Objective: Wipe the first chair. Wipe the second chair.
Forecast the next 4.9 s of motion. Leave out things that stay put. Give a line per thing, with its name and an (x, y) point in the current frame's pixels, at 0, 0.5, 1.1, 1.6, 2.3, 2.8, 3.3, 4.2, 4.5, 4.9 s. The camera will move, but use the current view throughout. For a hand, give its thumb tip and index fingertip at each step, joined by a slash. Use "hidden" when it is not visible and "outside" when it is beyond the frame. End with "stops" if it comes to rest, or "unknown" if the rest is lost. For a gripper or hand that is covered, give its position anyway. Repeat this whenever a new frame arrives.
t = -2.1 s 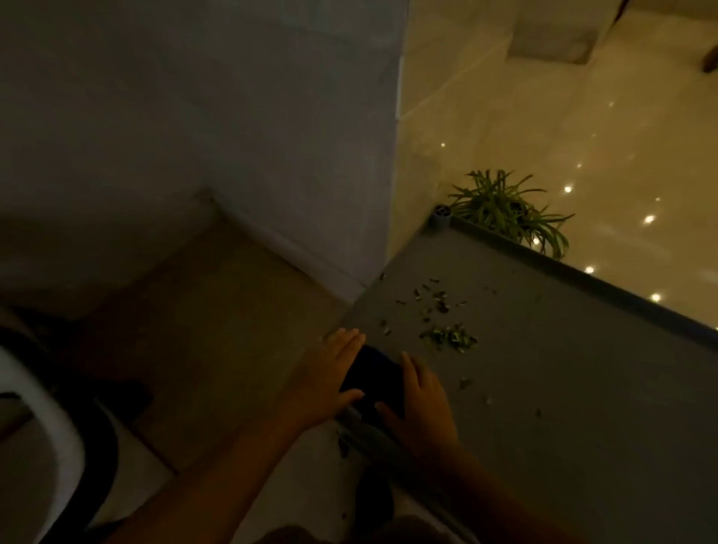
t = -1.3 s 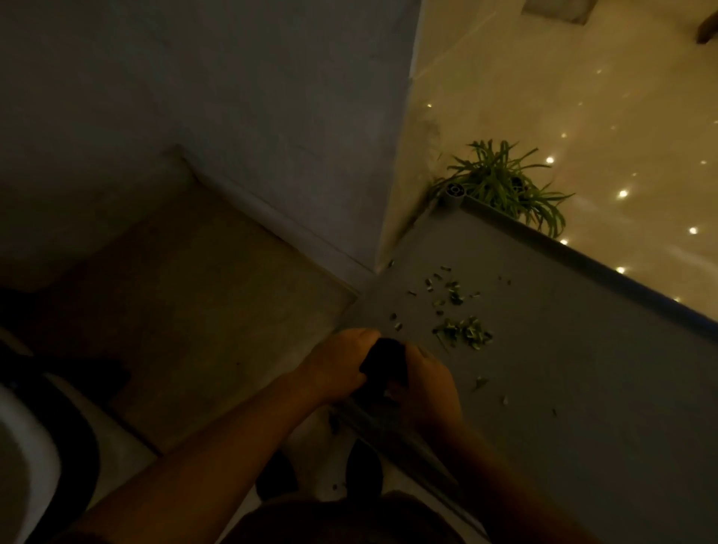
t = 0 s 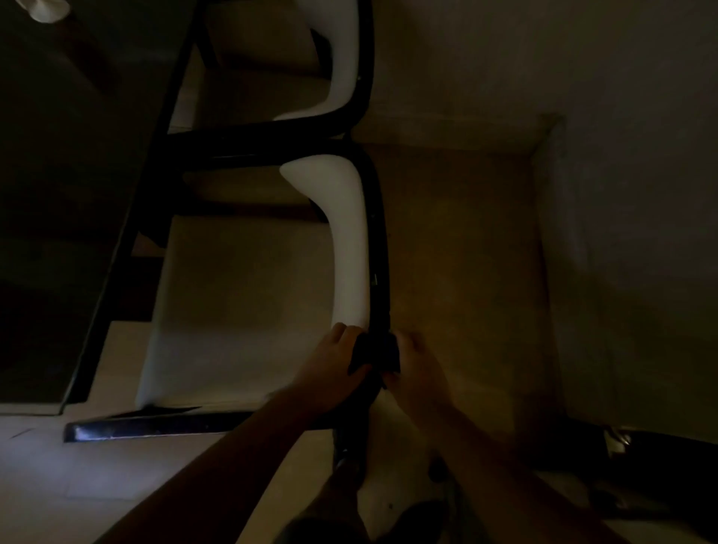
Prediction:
dark blue cloth: (376, 351) (375, 347) (375, 255) (358, 156) (369, 158) (382, 272) (372, 376) (372, 202) (362, 167) (356, 155)
left hand: (367, 360)/(363, 341) (365, 343)/(359, 328) (363, 252)/(360, 247) (345, 156)/(345, 150) (358, 156)/(355, 154) (369, 263)/(371, 261) (366, 368)/(366, 360) (360, 199)/(358, 199) (351, 163)/(350, 164) (348, 149)/(345, 146)
right hand: (381, 364)/(391, 331) (373, 342)/(388, 330) (373, 250)/(386, 254) (362, 159)/(370, 154) (371, 163)/(372, 157) (390, 278)/(389, 268) (386, 390)/(390, 367) (374, 203)/(375, 197) (370, 169)/(374, 160) (364, 152)/(364, 151)

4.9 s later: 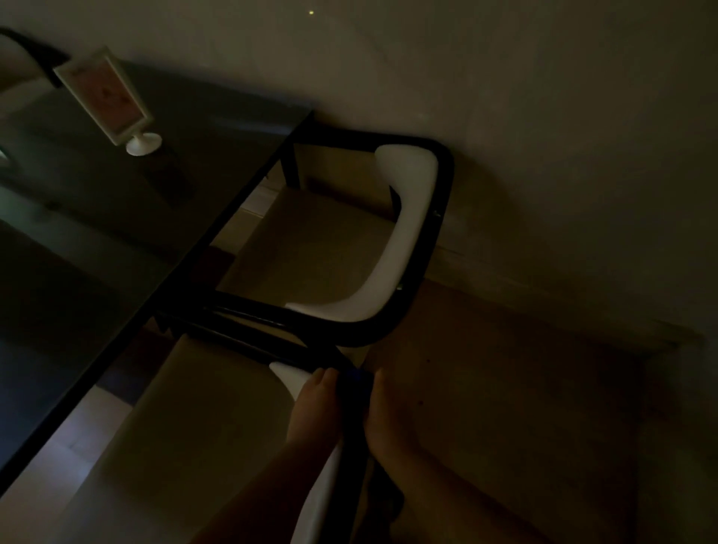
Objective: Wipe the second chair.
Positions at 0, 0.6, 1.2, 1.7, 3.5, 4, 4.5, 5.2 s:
dark blue cloth: (355, 390) (393, 324) (397, 295) (435, 209) hidden (441, 192) (438, 136) (481, 187)
left hand: (342, 385)/(343, 376) (371, 319)/(379, 304) (389, 284)/(379, 285) (423, 204)/(419, 200) unknown
right hand: (368, 387)/(374, 376) (397, 335)/(416, 308) (394, 305)/(415, 288) (435, 208)/(445, 205) unknown

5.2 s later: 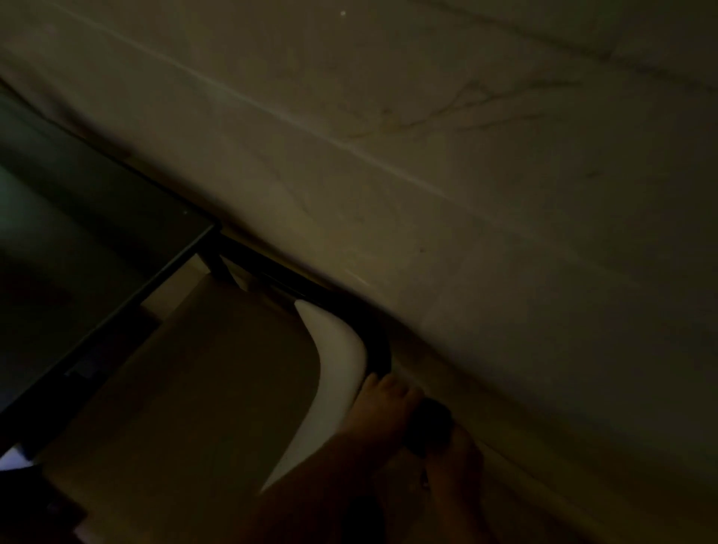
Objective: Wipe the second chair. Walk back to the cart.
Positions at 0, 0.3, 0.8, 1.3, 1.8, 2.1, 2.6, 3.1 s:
dark blue cloth: (427, 426) (399, 499) outside hidden hidden hidden hidden hidden
left hand: (407, 413)/(413, 389) (382, 508)/(381, 479) outside unknown
right hand: (423, 434)/(430, 430) (413, 497)/(411, 484) outside unknown

